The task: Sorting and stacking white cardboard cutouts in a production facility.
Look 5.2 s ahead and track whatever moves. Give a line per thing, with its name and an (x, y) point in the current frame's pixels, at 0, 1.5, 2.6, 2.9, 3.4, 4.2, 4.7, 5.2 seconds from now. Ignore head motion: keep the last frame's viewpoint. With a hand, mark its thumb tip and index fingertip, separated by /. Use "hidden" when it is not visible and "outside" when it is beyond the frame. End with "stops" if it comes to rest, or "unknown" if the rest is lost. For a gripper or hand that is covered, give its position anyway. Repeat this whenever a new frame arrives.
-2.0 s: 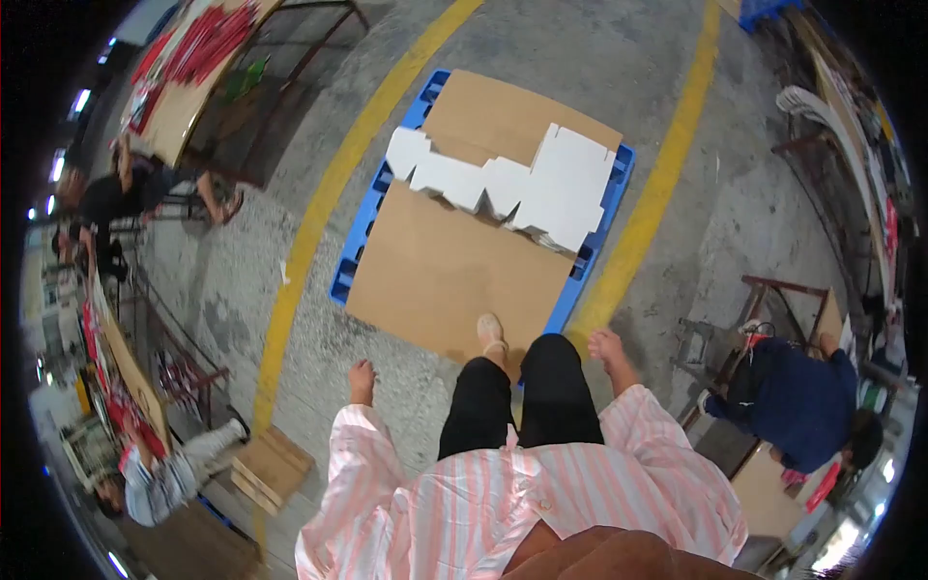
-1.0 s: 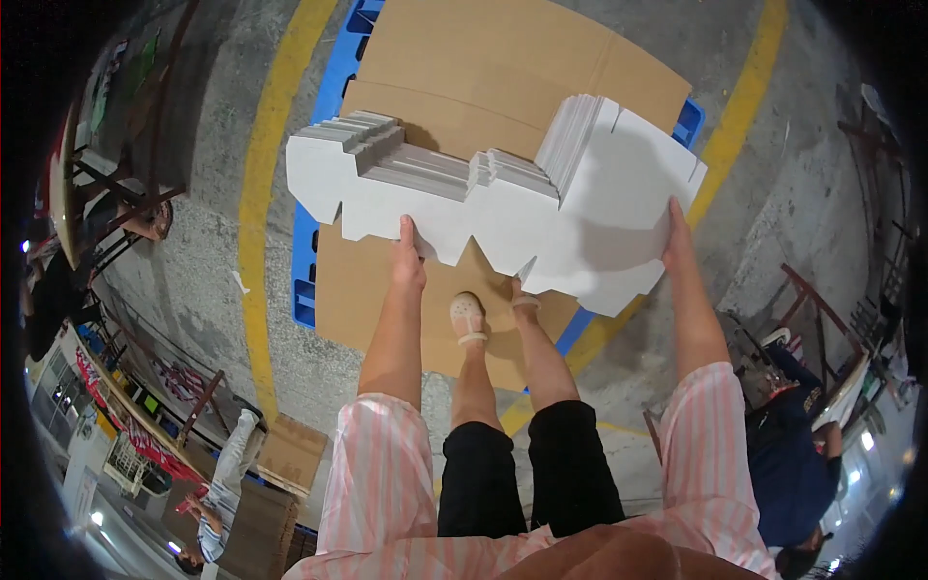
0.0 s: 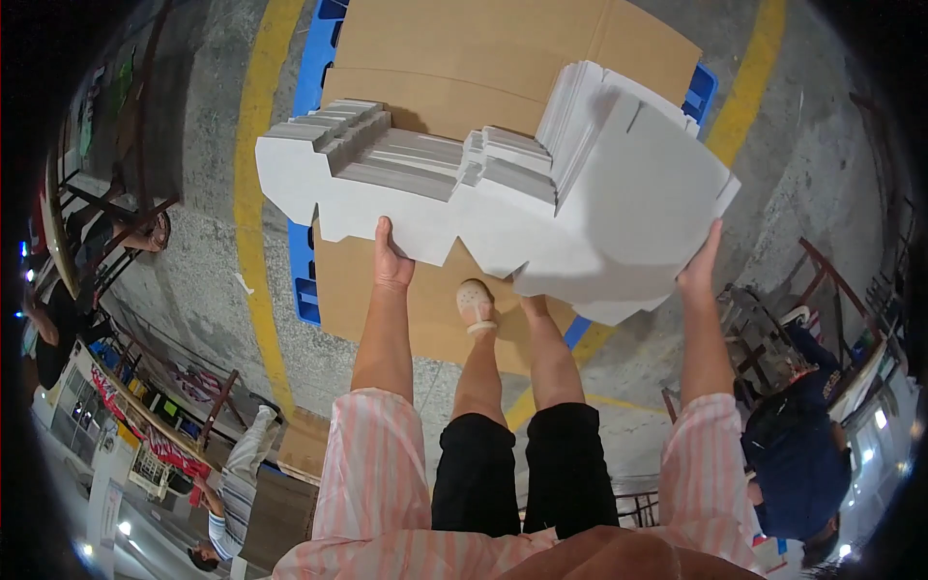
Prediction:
stack of white cardboard cutouts: (534, 229) (570, 458) (618, 491) (605, 507) (637, 519) (699, 495) (721, 460) (735, 443)
left hand: (381, 218)/(396, 210) (343, 405)/(379, 375) (633, 521)/(635, 481) (676, 499)/(674, 485) (707, 493)/(697, 487) (716, 491)/(715, 479) (704, 479)/(707, 465) (711, 485)/(714, 470)
right hand: (719, 221)/(690, 206) (694, 496)/(688, 465) (599, 531)/(604, 520) (575, 554)/(579, 542) (595, 560)/(595, 549) (702, 528)/(702, 518) (747, 490)/(746, 478) (769, 457)/(765, 447)

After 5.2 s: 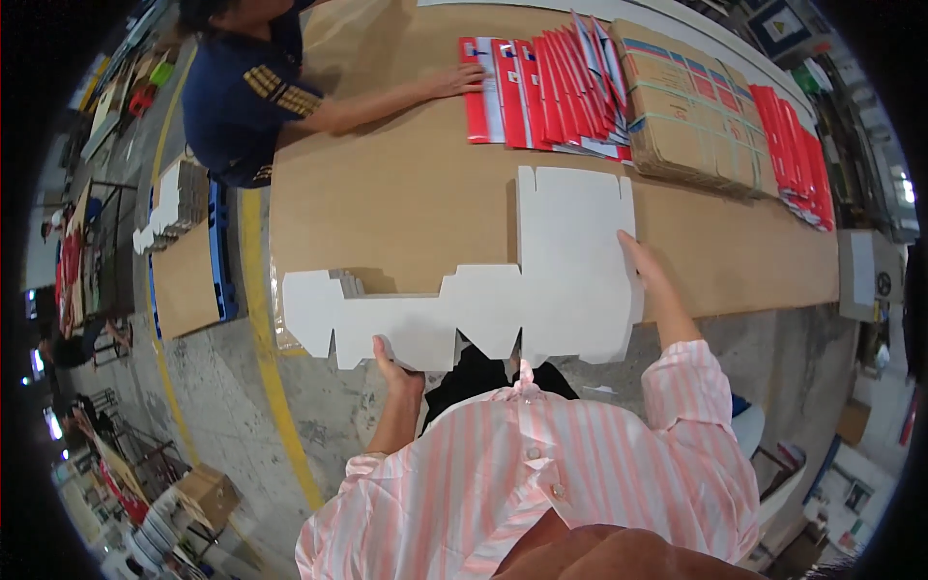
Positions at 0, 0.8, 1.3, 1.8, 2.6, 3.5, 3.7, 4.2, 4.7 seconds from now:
stack of white cardboard cutouts: (522, 290) (525, 286) (573, 285) stops
smaller stack of white cardboard cutouts: hidden hidden (594, 271) (660, 354) (755, 451) (822, 355) (834, 338) (843, 299) (842, 290)
left hand: (371, 339)/(392, 323) (451, 300)/(434, 285) (444, 323)/(430, 292) (532, 327)/(521, 278) (660, 411)/(645, 367) (759, 317)/(751, 286) (773, 319)/(758, 296) (801, 289)/(784, 276) (821, 263)/(815, 248)
right hand: (619, 235)/(616, 242) (620, 227)/(630, 236) (654, 278)/(652, 267) (640, 316)/(642, 310) (732, 436)/(722, 428) (801, 345)/(791, 344) (817, 332)/(808, 331) (833, 285)/(832, 285) (816, 291)/(822, 284)

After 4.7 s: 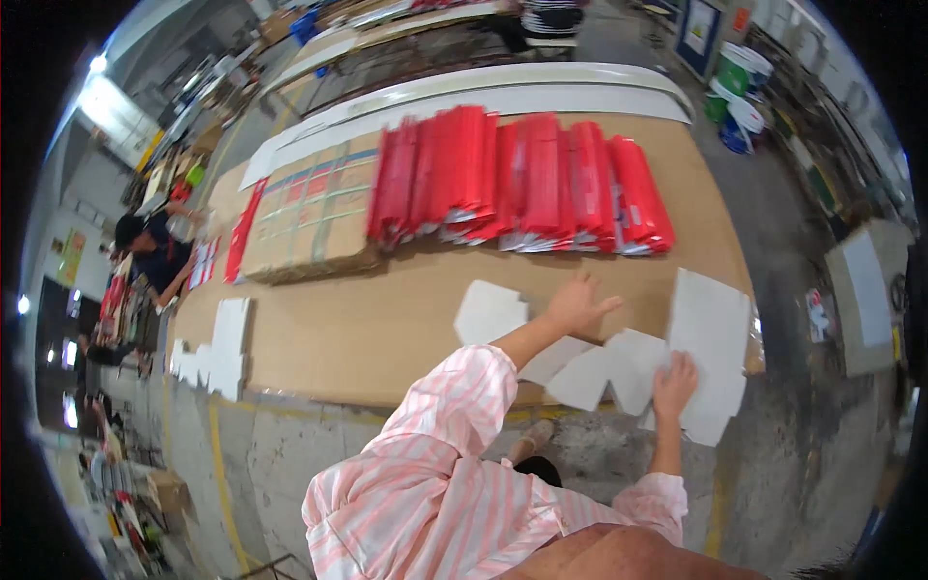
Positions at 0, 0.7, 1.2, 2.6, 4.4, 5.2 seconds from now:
stack of white cardboard cutouts: (220, 352) (220, 352) (220, 352) (220, 358) (194, 348) (165, 338)
smaller stack of white cardboard cutouts: (638, 355) (413, 367) stops
left hand: (614, 314)/(600, 292) (327, 478)/(328, 475) (296, 496)/(304, 495) (200, 364)/(200, 366) (217, 321)/(228, 327) (171, 341)/(175, 332)
right hand: (663, 371)/(678, 355) (355, 427)/(355, 418) (273, 400)/(281, 398) (271, 396)/(285, 391) (194, 381)/(202, 379) (191, 352)/(199, 337)

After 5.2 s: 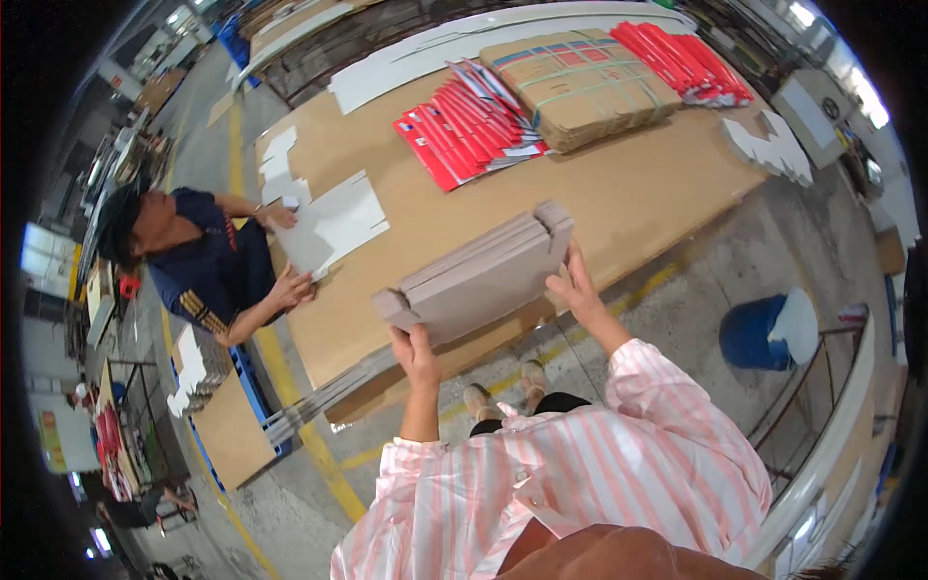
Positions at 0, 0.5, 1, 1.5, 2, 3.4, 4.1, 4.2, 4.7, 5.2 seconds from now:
stack of white cardboard cutouts: (442, 302) (479, 304) (476, 307) (475, 302) (470, 302) (470, 334) (463, 337) (477, 331) (474, 332) (468, 327)
left hand: (417, 328)/(405, 310) (442, 329)/(416, 301) (374, 337)/(366, 319) (385, 371)/(359, 354) (389, 367)/(365, 358) (318, 429)/(323, 422) (314, 420)/(306, 417) (368, 393)/(350, 388) (342, 397)/(323, 386) (325, 418)/(321, 413)
right hand: (550, 277)/(563, 234) (555, 281)/(556, 253) (586, 254)/(587, 234) (585, 243)/(582, 227) (585, 216)/(589, 207) (574, 323)/(578, 320) (509, 307)/(510, 278) (517, 302)/(517, 273) (519, 295)/(520, 265) (533, 292)/(531, 263)

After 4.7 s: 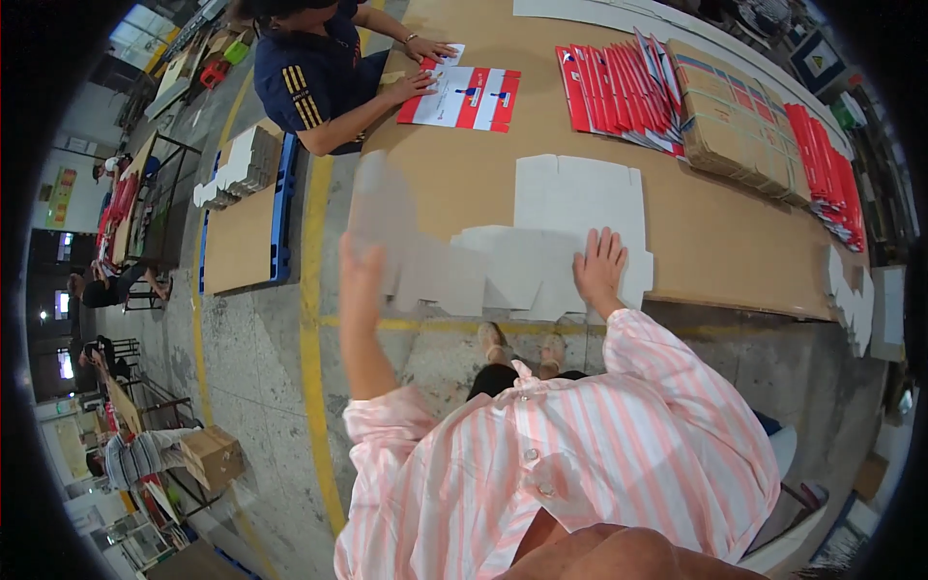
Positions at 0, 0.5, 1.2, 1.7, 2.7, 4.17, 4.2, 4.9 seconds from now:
stack of white cardboard cutouts: (529, 261) (523, 255) (559, 251) (538, 250) (536, 252) (567, 246) (563, 246) (591, 245)
left hand: (377, 248)/(362, 230) (340, 265)/(337, 259) (473, 251)/(442, 222) (358, 276)/(356, 270) (342, 284)/(354, 262) (473, 270)/(461, 249) (443, 271)/(440, 256) (508, 260)/(489, 234)
right hand: (581, 256)/(597, 231) (593, 262)/(607, 237) (610, 263)/(626, 240) (617, 265)/(632, 241) (635, 263)/(647, 241) (603, 270)/(617, 240) (603, 270)/(617, 240) (616, 273)/(630, 245)

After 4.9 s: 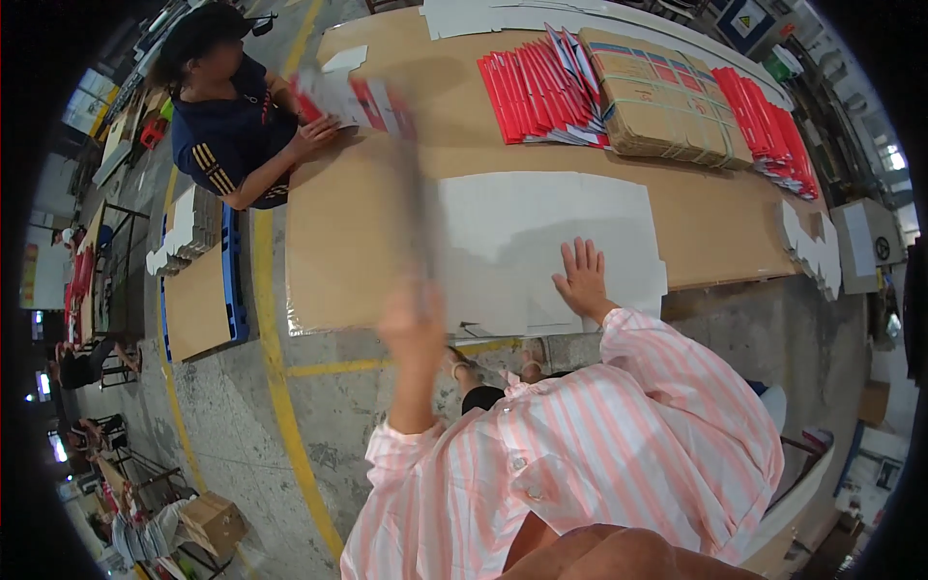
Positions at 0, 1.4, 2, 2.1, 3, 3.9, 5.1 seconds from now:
stack of white cardboard cutouts: (522, 258) (553, 245) (507, 270) (507, 271) (487, 274) (440, 282) (484, 278)
left hand: (431, 294)/(408, 272) (554, 299)/(551, 265) (325, 321)/(332, 312) (329, 321)/(334, 316) (343, 326)/(340, 329) (339, 333)/(346, 323) (342, 331)/(351, 329)
right hand: (558, 279)/(567, 247) (598, 274)/(593, 253) (582, 276)/(591, 246) (582, 275)/(592, 245) (592, 271)/(603, 243) (421, 237)/(424, 225) (518, 254)/(529, 231)

